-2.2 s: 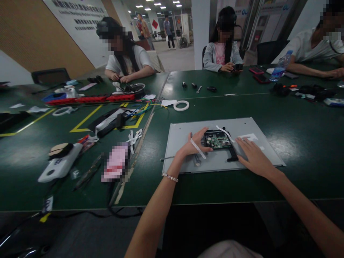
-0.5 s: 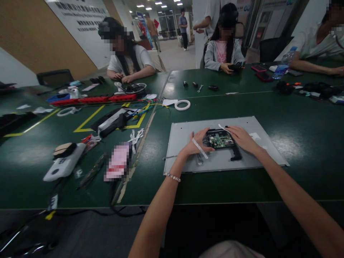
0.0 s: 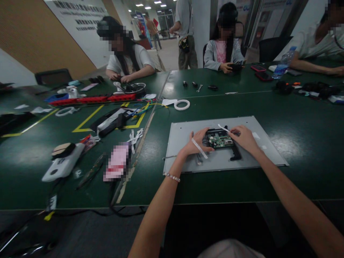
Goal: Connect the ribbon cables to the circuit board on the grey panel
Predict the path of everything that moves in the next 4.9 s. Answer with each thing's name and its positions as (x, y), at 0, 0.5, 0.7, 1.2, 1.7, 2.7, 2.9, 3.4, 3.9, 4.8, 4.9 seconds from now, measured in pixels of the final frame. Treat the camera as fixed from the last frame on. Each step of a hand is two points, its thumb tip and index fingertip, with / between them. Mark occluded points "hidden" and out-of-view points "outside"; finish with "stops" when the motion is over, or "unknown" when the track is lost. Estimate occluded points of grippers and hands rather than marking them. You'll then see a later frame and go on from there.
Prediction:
curved white ribbon strip: (226, 130) (244, 122) (247, 120) (226, 128) (227, 130) stops
long white ribbon strip: (199, 148) (200, 149) (198, 147) (208, 138) (215, 140) (219, 141) (219, 141) (198, 138) (183, 150) stops
left hand: (213, 150)/(210, 128) (213, 150)/(210, 128) (213, 147)/(209, 126) (220, 128)/(222, 120) (224, 132)/(225, 128) (229, 132)/(225, 129) (228, 132)/(225, 128) (211, 128)/(212, 123) (195, 144)/(195, 143) (197, 151)/(197, 150) (197, 147)/(196, 147)
right hand: (230, 133)/(231, 132) (246, 125)/(246, 126) (251, 124)/(250, 125) (232, 131)/(229, 129) (234, 132)/(232, 129) (236, 137)/(236, 131) (237, 137)/(236, 131) (243, 132)/(240, 127) (237, 133)/(233, 130) (203, 150)/(199, 149) (205, 150)/(201, 148)

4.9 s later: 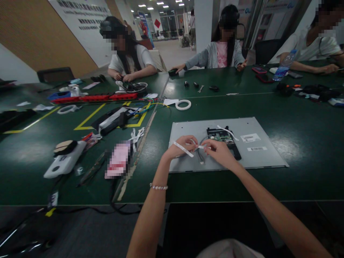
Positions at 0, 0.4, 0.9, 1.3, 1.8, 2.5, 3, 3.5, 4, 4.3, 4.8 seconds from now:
long white ribbon strip: (183, 149) (186, 144) (186, 144) (192, 150) (193, 151) (198, 153) (234, 145) (242, 148) (242, 148) (240, 149) (239, 149)
short white ribbon strip: (198, 146) (197, 140) (203, 138) (202, 140) (203, 143) stops
left hand: (198, 146)/(197, 146) (195, 137)/(195, 138) (195, 135)/(196, 132) (199, 142)/(204, 138) (200, 144)/(203, 137) (207, 140)/(206, 131) (204, 144)/(206, 136) (240, 161)/(241, 149) (243, 165)/(241, 150) (243, 165)/(239, 151) (241, 164)/(235, 151)
right hand: (205, 149)/(202, 147) (205, 150)/(201, 147) (207, 146)/(201, 145) (205, 150)/(200, 149) (205, 163)/(201, 151) (213, 160)/(210, 150) (244, 148)/(242, 148) (246, 148)/(244, 148) (243, 148)/(246, 147) (245, 148)/(248, 145) (247, 148)/(246, 145)

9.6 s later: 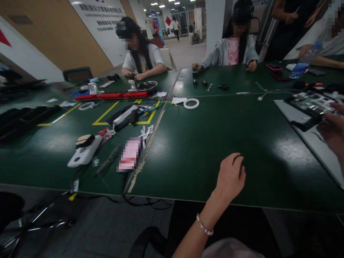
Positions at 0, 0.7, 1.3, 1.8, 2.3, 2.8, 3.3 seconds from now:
left hand: (244, 168)/(246, 158) (243, 167)/(246, 159) (243, 168)/(247, 161) (246, 165)/(249, 160) (230, 133)/(231, 129) stops

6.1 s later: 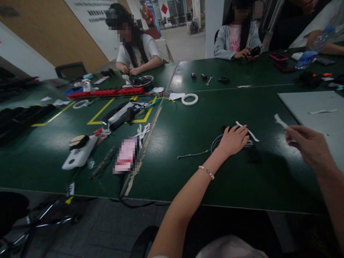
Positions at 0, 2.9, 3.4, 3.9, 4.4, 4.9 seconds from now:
grey metal panel: (324, 125) (313, 125) (296, 128) (302, 123) (309, 118) (302, 120)
long white ribbon strip: (283, 123) hidden (223, 143) stops
right hand: (286, 131)/(285, 131) (289, 133)/(293, 122) (269, 137)/(272, 123) unknown

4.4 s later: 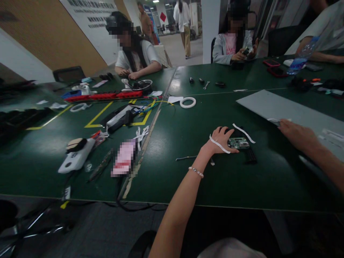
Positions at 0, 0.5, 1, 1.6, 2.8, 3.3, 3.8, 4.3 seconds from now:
grey metal panel: (300, 120) (295, 122) (290, 130) (266, 141) (243, 149) (241, 149) (236, 148) (237, 147)
green circuit board on black bracket: (239, 143) (238, 144) (238, 138) (230, 128) (225, 142) (232, 146) stops
curved white ribbon strip: (245, 132) (245, 132) (248, 126) (239, 116) (235, 131) (242, 138) stops
long white ribbon strip: (219, 145) (218, 145) (214, 141) (205, 135) (201, 146) (209, 150) stops
left hand: (239, 153)/(235, 130) (239, 153)/(234, 130) (239, 149)/(236, 125) (231, 141)/(227, 116) (226, 154)/(225, 127) (233, 160)/(232, 134) (232, 158)/(229, 132) (237, 153)/(232, 130)
right hand: (280, 130)/(280, 126) (291, 119)/(300, 112) (278, 125)/(283, 117) (254, 140)/(254, 127) (273, 137)/(274, 124) (276, 144)/(277, 129) (274, 139)/(274, 125) (268, 141)/(266, 132)

